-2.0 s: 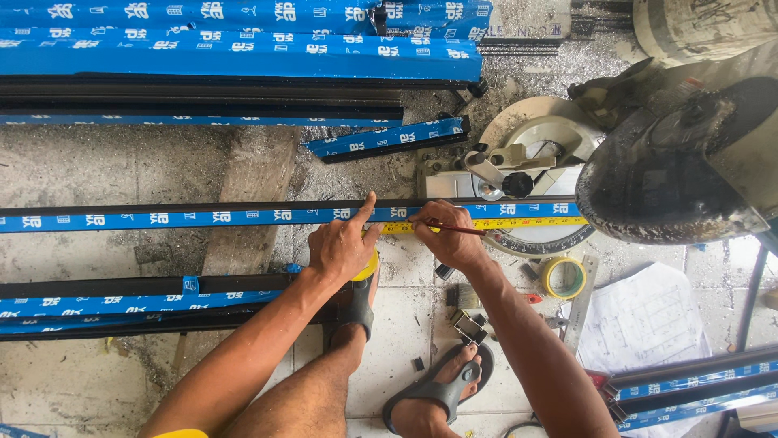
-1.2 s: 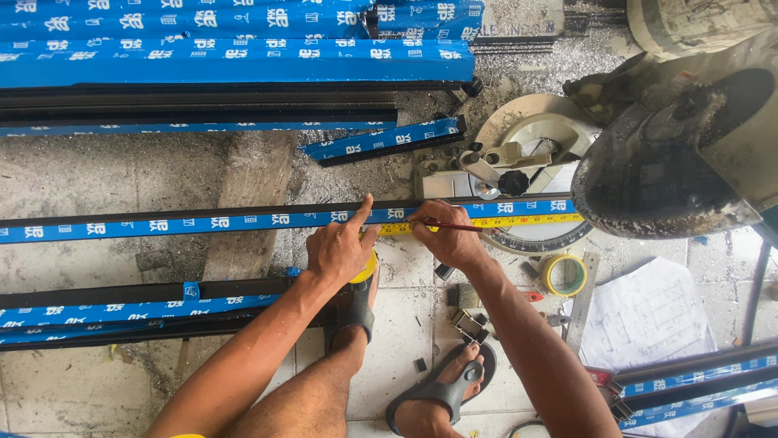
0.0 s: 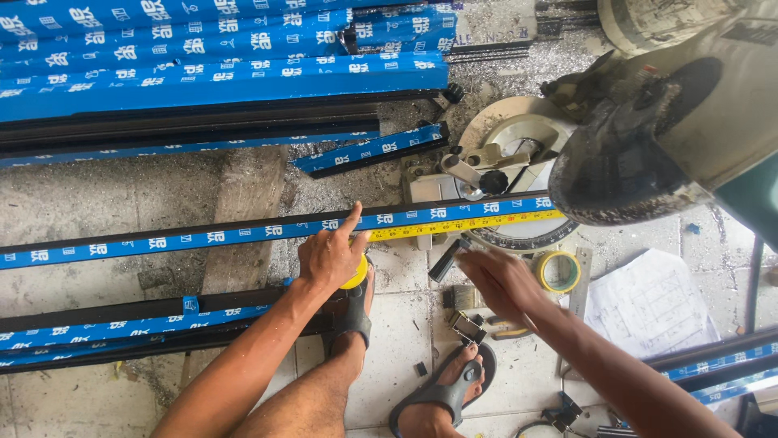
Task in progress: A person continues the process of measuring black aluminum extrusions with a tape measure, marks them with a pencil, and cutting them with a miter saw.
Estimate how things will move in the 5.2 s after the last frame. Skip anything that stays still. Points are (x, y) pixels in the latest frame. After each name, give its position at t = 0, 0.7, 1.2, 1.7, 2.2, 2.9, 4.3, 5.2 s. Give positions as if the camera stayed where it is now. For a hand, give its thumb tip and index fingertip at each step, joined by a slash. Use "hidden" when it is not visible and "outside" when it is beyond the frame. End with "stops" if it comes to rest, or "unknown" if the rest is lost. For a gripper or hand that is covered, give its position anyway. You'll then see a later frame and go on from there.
yellow tape measure: (354, 273) (297, 295) (485, 275) (374, 343) (402, 322) (397, 337) stops
red pencil: (484, 255) (571, 319) (666, 298) (517, 349) (472, 351) (422, 353) (421, 331) (421, 331)
long black aluminum extrusion with blue film: (286, 227) (309, 227) (309, 227) (309, 227) (309, 227) (307, 227) (321, 208) (324, 208)
miter saw with teal handle: (669, 134) (669, 134) (669, 134) (669, 134) (669, 134) (669, 134) (669, 134) (725, 134)
left hand: (364, 235)/(358, 207) (341, 277)/(337, 282) unknown
right hand: (466, 264)/(457, 263) (557, 279)/(535, 266) (653, 262)/(648, 249) (489, 310)/(465, 303) (403, 330)/(406, 317) (437, 351)/(418, 310) (445, 366)/(446, 342) outside

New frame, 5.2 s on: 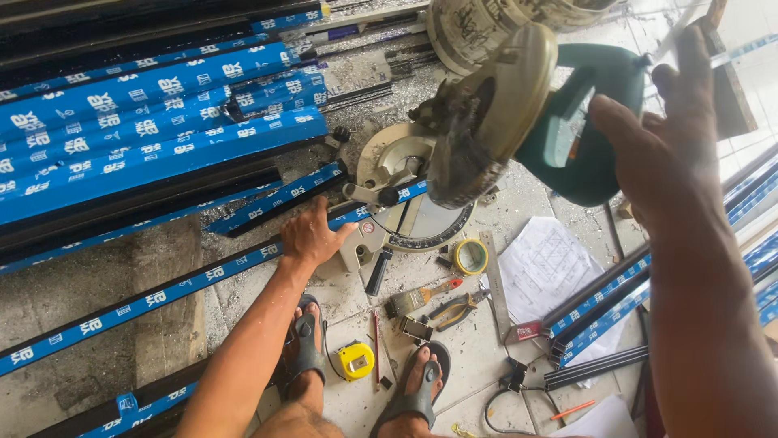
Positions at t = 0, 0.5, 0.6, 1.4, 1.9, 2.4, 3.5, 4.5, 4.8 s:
long black aluminum extrusion with blue film: (249, 259) (216, 270) (207, 275) (180, 289) (183, 287) (190, 283) (225, 269) (209, 275) (200, 275)
miter saw with teal handle: (523, 122) (489, 167) (488, 163) (468, 168) (465, 169) (475, 168) (518, 121) stops
right hand: (600, 110)/(688, 33) (479, 238)/(560, 186) (470, 245)/(546, 205) (457, 254)/(516, 222) (452, 251)/(514, 222) (459, 249)/(532, 225) (392, 228)/(368, 195) (385, 208)/(389, 191) (380, 208)/(390, 186)

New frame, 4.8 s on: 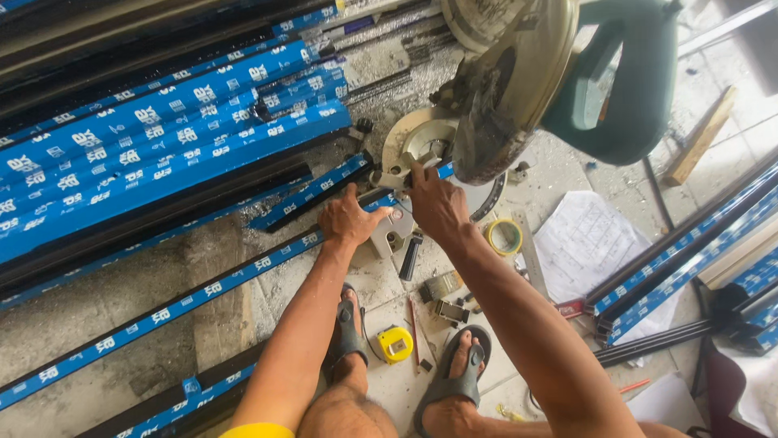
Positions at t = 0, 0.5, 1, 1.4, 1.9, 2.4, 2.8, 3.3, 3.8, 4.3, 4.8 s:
long black aluminum extrusion with blue film: (243, 270) (242, 275) (241, 274) (225, 284) (215, 291) (211, 293) (207, 295) (236, 273) (283, 253) (295, 247) (294, 249)
miter saw with teal handle: (541, 91) (541, 91) (527, 103) (504, 140) (496, 141) (489, 144) (484, 145) (499, 155) (486, 159) (486, 162) (479, 163)
right hand: (407, 195)/(415, 172) (502, 125)/(511, 104) (590, 103)/(658, 13) (516, 210)/(575, 151) (504, 223)/(557, 177) (498, 228)/(548, 183) (494, 231)/(544, 184) (496, 223)/(557, 185) (488, 227)/(541, 185) (487, 235)/(536, 200) (473, 241)/(514, 212)

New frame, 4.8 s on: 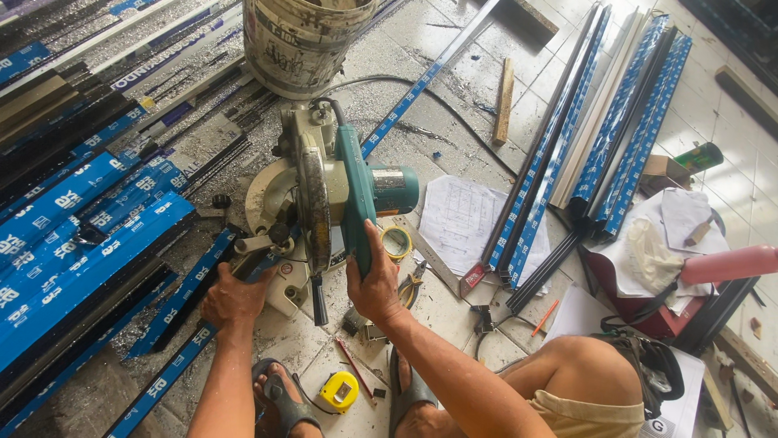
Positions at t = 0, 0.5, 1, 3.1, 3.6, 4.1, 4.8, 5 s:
long black aluminum extrusion with blue film: (188, 350) (182, 356) (181, 357) hidden hidden (229, 296) (142, 399) (129, 416)
shorter black aluminum extrusion with blue film: hidden hidden hidden (486, 102) (557, 118) (489, 196) stops
miter saw with teal handle: (334, 192) (334, 190) (332, 192) (335, 118) stops
right hand: (351, 260)/(368, 221) (351, 259)/(370, 220) (352, 262)/(370, 225) (437, 215)/(437, 209) (502, 231)/(507, 226) (525, 236)/(540, 227) (282, 252)/(279, 224) (279, 249)/(283, 238)

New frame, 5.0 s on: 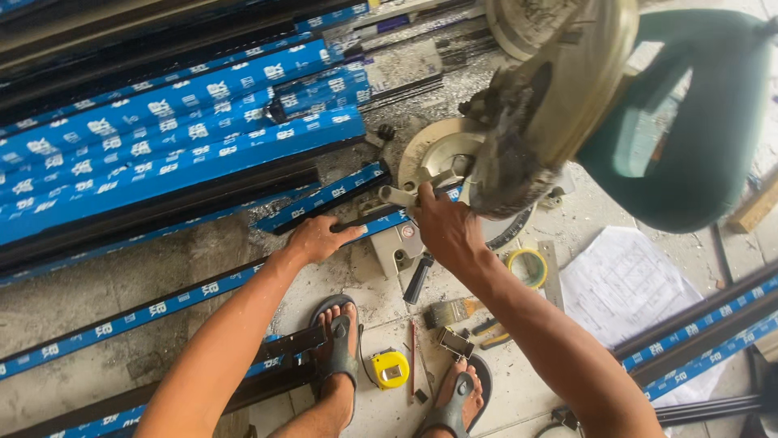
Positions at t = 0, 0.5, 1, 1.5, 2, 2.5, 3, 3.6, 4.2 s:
long black aluminum extrusion with blue film: (231, 280) (224, 281) (240, 305) (240, 309) (235, 311) (239, 309) (245, 285) (257, 270) (269, 266)
left hand: (361, 225)/(338, 232) (366, 231)/(344, 240) (370, 267)/(345, 266) (343, 285)/(321, 271) (352, 275)/(332, 278) (351, 280)/(332, 280) (356, 254)/(338, 237) (372, 240)/(364, 216) (376, 241)/(365, 214)
right hand: (414, 214)/(423, 204) (400, 230)/(391, 232) (387, 261)/(376, 251) (375, 269)/(382, 243) (346, 282)/(362, 260) (343, 280)/(349, 256) (368, 273)/(363, 239) (401, 245)/(411, 222) (409, 233)/(415, 219)

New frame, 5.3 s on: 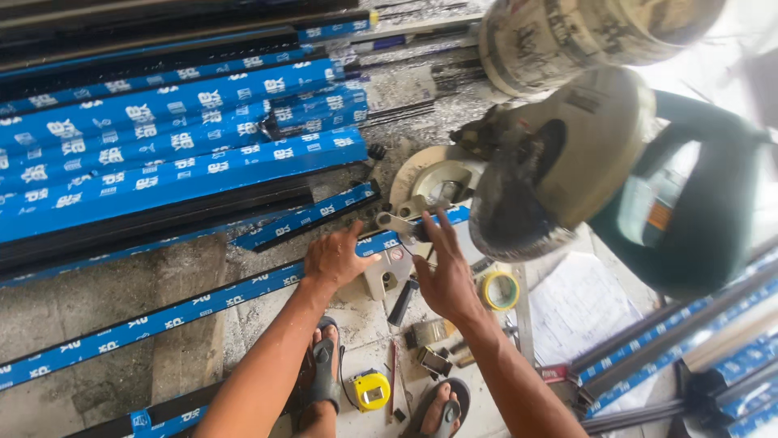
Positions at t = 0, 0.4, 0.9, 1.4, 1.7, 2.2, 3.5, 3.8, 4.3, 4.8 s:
long black aluminum extrusion with blue film: (237, 292) (236, 294) (230, 296) (228, 301) (237, 295) (250, 290) (220, 306) (224, 313) (240, 300) (234, 302)
miter saw with teal handle: (590, 170) (590, 170) (590, 170) (590, 170) (590, 170) (590, 170) (549, 217) (530, 227) (525, 226) (520, 224)
right hand: (417, 257)/(431, 210) (426, 248)/(414, 221) (419, 240)/(426, 218) (410, 233)/(429, 227) (416, 240)/(425, 227) (411, 238)/(427, 225) (572, 293)/(669, 242) (531, 318)/(611, 284) (524, 313)/(602, 283) (518, 313)/(592, 286)

